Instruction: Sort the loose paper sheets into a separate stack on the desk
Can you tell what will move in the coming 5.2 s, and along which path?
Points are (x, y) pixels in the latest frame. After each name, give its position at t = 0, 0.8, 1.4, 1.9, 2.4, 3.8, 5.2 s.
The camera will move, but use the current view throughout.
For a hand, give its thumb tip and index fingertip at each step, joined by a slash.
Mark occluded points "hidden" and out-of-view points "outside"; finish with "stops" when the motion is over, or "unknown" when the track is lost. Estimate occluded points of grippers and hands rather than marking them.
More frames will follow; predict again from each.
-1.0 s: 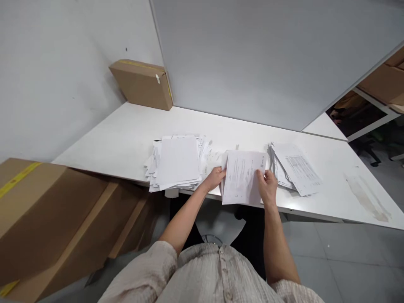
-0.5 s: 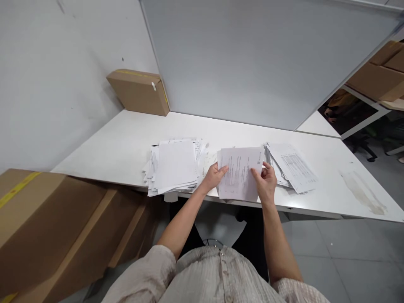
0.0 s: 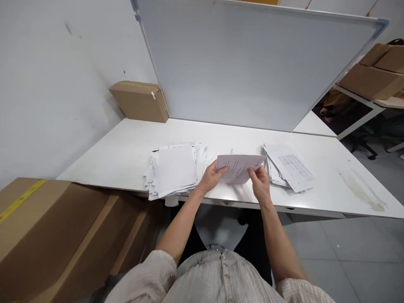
printed paper sheets with text: (239, 168) (236, 171) (253, 199) (243, 197) (244, 193) (176, 166) (176, 166)
left hand: (227, 168)/(228, 160) (227, 170)/(229, 166) (228, 182)/(231, 188) (219, 172)/(228, 165) stops
right hand: (250, 169)/(249, 166) (249, 181)/(246, 180) (264, 199)/(265, 200) (254, 194)/(255, 198) (254, 192)/(256, 195) (228, 165)/(228, 161) (292, 163)/(290, 156)

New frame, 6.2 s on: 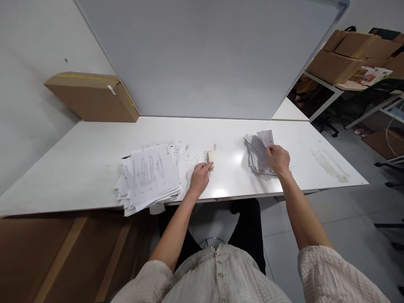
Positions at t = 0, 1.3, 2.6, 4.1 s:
paper sheets with printed table: (266, 145) (229, 168) (226, 175) (232, 188)
left hand: (205, 171)/(213, 163) (209, 167)/(212, 165) (208, 176)/(210, 177) (205, 170)/(208, 162)
right hand: (268, 149)/(266, 150) (241, 170)/(240, 168) (244, 173)/(247, 178) (241, 185)/(239, 181)

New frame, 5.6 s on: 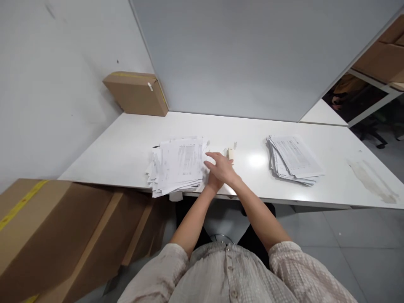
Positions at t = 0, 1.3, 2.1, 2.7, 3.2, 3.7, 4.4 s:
paper sheets with boxed form: (297, 157) (298, 155) (295, 140) (257, 170) (251, 168) (249, 169) (251, 196)

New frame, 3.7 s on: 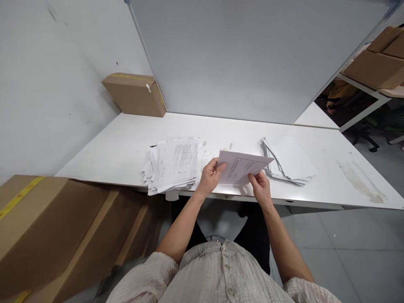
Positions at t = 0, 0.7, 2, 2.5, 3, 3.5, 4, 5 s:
paper sheets with boxed form: (242, 167) (244, 195) (235, 172) (179, 160) stops
paper sheet with dense print: (291, 158) (291, 158) (291, 158) (291, 158) (288, 153) (276, 157) (241, 170) (233, 180)
left hand: (225, 166)/(227, 164) (217, 166)/(220, 161) unknown
right hand: (250, 175)/(249, 172) (255, 193)/(254, 194) (246, 170)/(245, 167) unknown

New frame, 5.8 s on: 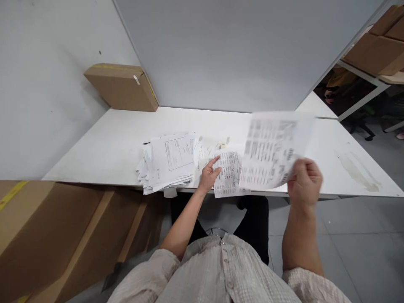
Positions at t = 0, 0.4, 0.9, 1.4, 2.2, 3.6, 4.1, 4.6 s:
paper sheet with dense print: (229, 174) (217, 184) hidden hidden hidden hidden hidden hidden
paper sheet with dense print: (275, 151) (233, 174) (244, 163) (237, 162) (242, 169) (241, 196) (240, 189) (241, 183)
left hand: (222, 167)/(220, 156) (221, 165)/(221, 158) (223, 163)/(210, 143) (218, 162)/(220, 164) (224, 167)/(227, 166) (221, 177)/(220, 180) (221, 169)/(221, 162) (219, 165)/(220, 157)
right hand: (296, 162)/(291, 163) (251, 172)/(250, 174) (259, 164)/(258, 163) (249, 167)/(249, 164) (260, 167)/(259, 162) (252, 188)/(252, 176) (248, 189)/(245, 178) (248, 184)/(245, 174)

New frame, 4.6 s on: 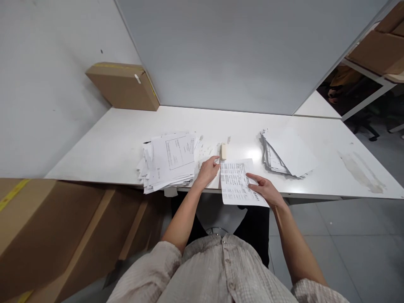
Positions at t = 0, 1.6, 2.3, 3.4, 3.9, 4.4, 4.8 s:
paper sheet with dense print: (242, 183) (175, 158) stops
paper sheets with print and handwriting: (290, 151) (290, 151) (282, 148) (292, 134) (254, 170) (245, 168) (250, 160)
right hand: (249, 184)/(246, 174) (208, 151)/(209, 142) (286, 154)/(284, 157) (299, 148)/(295, 149) (275, 166)/(275, 165) (262, 164)/(266, 158) (263, 164)/(263, 163)

